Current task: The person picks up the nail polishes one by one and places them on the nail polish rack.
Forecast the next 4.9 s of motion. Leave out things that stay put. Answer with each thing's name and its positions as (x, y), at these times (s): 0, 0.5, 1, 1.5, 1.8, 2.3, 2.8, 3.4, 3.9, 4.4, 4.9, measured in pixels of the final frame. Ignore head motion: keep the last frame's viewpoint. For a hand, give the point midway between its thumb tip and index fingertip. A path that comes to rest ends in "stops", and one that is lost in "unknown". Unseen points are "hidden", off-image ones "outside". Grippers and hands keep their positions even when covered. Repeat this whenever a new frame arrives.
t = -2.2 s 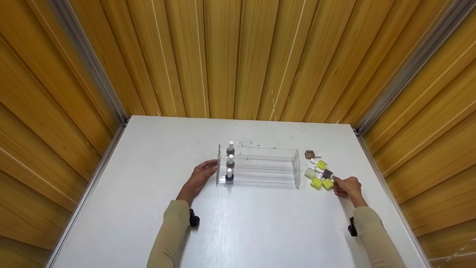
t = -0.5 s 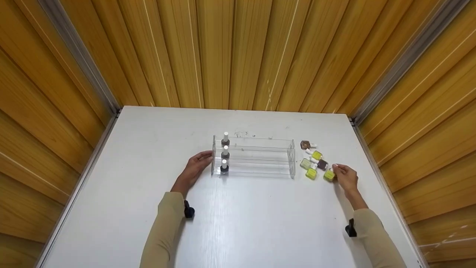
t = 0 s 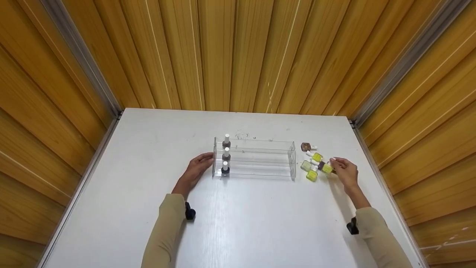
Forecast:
yellow nail polish bottle: (328, 167) (309, 161) (295, 155) (283, 150) (276, 146) (267, 140) (259, 143) stops
right hand: (335, 161) (318, 155) (301, 148) (288, 144) (281, 140) (272, 135) (263, 139) (263, 141) (294, 136) (323, 139) (326, 147)

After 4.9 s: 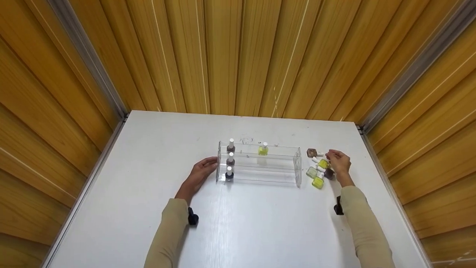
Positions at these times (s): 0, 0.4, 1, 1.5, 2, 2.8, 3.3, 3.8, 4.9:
yellow nail polish bottle: (322, 164) (322, 164) (322, 168) (326, 167) (324, 168) (332, 170) (335, 166) (327, 160) (300, 159)
right hand: (333, 153) (327, 158) (326, 163) (334, 163) (329, 165) (340, 165) (343, 161) (333, 155) (306, 154)

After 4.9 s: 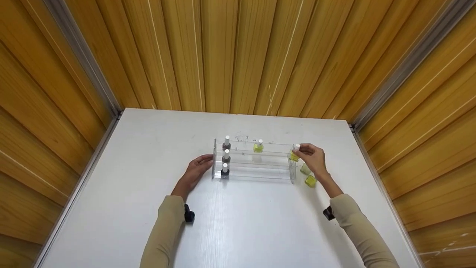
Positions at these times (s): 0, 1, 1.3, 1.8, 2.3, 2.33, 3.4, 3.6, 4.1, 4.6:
yellow nail polish bottle: (295, 156) (265, 156) (262, 158) (258, 161) stops
right hand: (300, 151) (270, 152) (266, 155) (262, 160) (264, 159) (265, 158) (325, 174) (326, 180) (319, 179) (319, 179)

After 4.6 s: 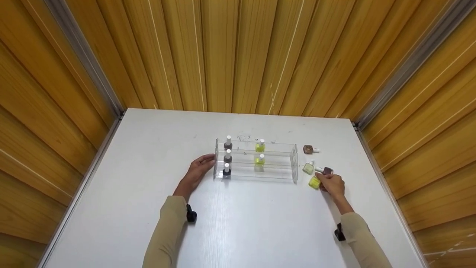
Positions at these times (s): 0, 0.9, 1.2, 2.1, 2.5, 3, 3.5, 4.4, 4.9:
yellow nail polish bottle: (315, 182) (319, 183) (318, 180) (301, 172) (288, 171) (276, 170) (267, 169) (261, 175) (261, 175)
right hand: (322, 179) (325, 176) (325, 174) (307, 166) (294, 167) (282, 166) (273, 167) (265, 173) (282, 168)

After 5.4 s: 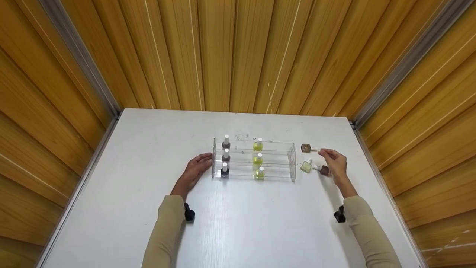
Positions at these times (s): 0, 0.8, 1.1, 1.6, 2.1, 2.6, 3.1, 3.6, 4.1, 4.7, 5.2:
dark purple nail polish bottle: (324, 170) (323, 173) (323, 176) (327, 177) (328, 179) (322, 174) (313, 169) (306, 156) (294, 147) (286, 147) (285, 148)
right hand: (325, 153) (324, 167) (324, 171) (331, 171) (333, 173) (327, 169) (319, 165) (312, 152) (302, 144) (293, 144) (290, 146)

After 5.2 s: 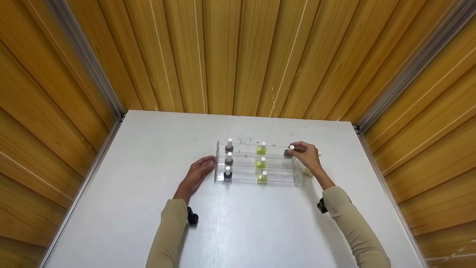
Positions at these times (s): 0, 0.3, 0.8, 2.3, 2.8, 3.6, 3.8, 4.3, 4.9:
pale green nail polish bottle: (307, 173) (307, 173) (307, 173) (309, 176) (312, 176) (316, 174) (318, 173) (316, 166) (311, 162)
right hand: (294, 150) (302, 146) (325, 160) (316, 173) (321, 172) (326, 168) (326, 166) (325, 162) (320, 157)

